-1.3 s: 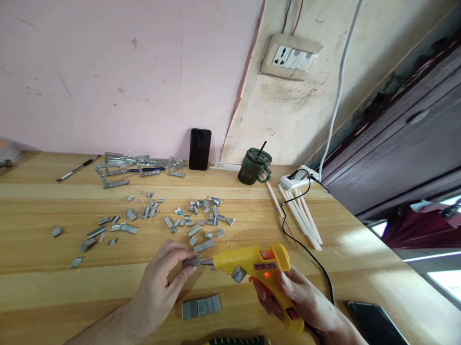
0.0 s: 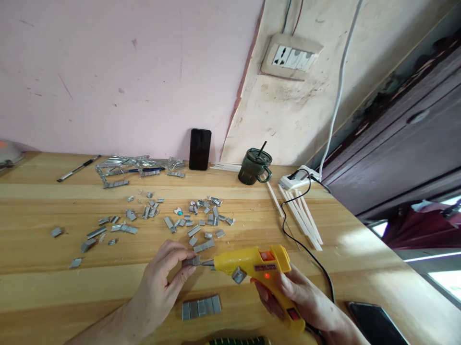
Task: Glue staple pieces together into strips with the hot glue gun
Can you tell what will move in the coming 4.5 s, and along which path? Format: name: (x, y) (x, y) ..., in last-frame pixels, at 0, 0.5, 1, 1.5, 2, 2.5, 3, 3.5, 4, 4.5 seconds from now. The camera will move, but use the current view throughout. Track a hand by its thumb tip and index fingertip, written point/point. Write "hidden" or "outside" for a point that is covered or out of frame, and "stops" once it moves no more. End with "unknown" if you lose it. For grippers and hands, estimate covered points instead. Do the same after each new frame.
yellow hot glue gun: (259, 270) (258, 270) (257, 268) (258, 266) (256, 266) (260, 254) (252, 238) (257, 235) stops
right hand: (278, 276)/(263, 295) (277, 275)/(263, 295) (275, 272)/(262, 294) (275, 270)/(261, 293) (274, 269)/(259, 295) (265, 265)/(253, 271) (257, 250)/(256, 240) (266, 247)/(261, 233) (265, 246)/(262, 234) (263, 251)/(262, 233)

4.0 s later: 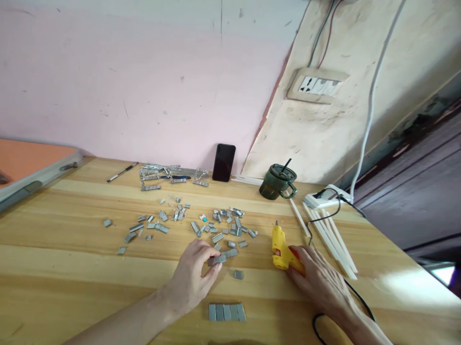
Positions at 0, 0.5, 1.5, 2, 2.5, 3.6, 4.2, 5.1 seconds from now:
short staple strip: (218, 259) (217, 258) (217, 259) (218, 261) (222, 275) stops
left hand: (216, 261)/(222, 261) (215, 260)/(221, 258) (215, 260)/(219, 260) (215, 260)/(219, 261) (217, 274)/(221, 276) stops
right hand: (290, 263)/(287, 251) (288, 268)/(287, 250) (257, 258)/(253, 262) (244, 281)/(239, 276) (241, 278)/(235, 277) (237, 276)/(232, 277) stops

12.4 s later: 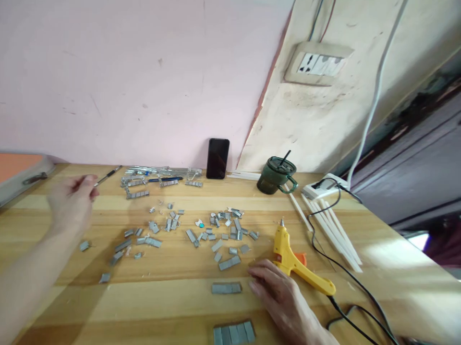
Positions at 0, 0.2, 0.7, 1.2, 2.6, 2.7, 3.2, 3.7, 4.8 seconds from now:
right hand: (252, 279)/(245, 277) (253, 279)/(246, 278) (245, 293)/(238, 284) (242, 290)/(237, 287) (239, 290)/(235, 285) (238, 292)/(234, 281) (241, 292)/(236, 282) (242, 293)/(241, 294) (245, 291)/(242, 293)

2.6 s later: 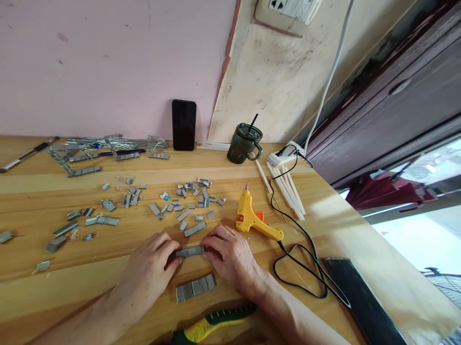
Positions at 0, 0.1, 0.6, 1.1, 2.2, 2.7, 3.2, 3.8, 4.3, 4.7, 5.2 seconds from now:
right hand: (204, 251)/(200, 248) (204, 253)/(200, 244) (206, 253)/(201, 245) (207, 253)/(206, 254) (209, 251)/(207, 253) (207, 252)/(201, 249) (208, 256)/(202, 255) (207, 255)/(203, 257) stops

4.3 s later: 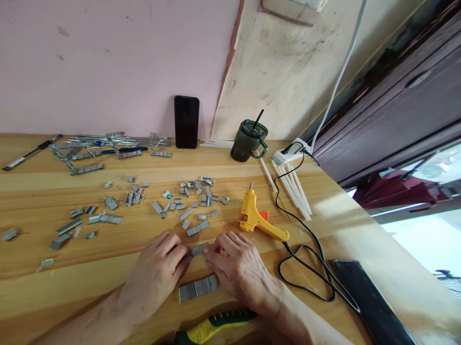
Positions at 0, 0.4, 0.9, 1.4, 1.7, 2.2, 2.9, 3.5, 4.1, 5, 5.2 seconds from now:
short staple strip: (192, 252) (193, 252) (192, 251) (191, 252) (190, 252) (185, 254) (184, 253) (185, 254) (186, 255) (184, 254) (181, 254)
right hand: (210, 254)/(208, 258) (209, 254)/(208, 259) (210, 255)/(208, 259) (213, 254)/(206, 251) (215, 251)/(208, 250) (212, 253)/(206, 247) (209, 255)/(207, 253) (209, 254)/(204, 249) (207, 252)/(204, 252) (213, 248)/(207, 244) (239, 227)/(236, 218)

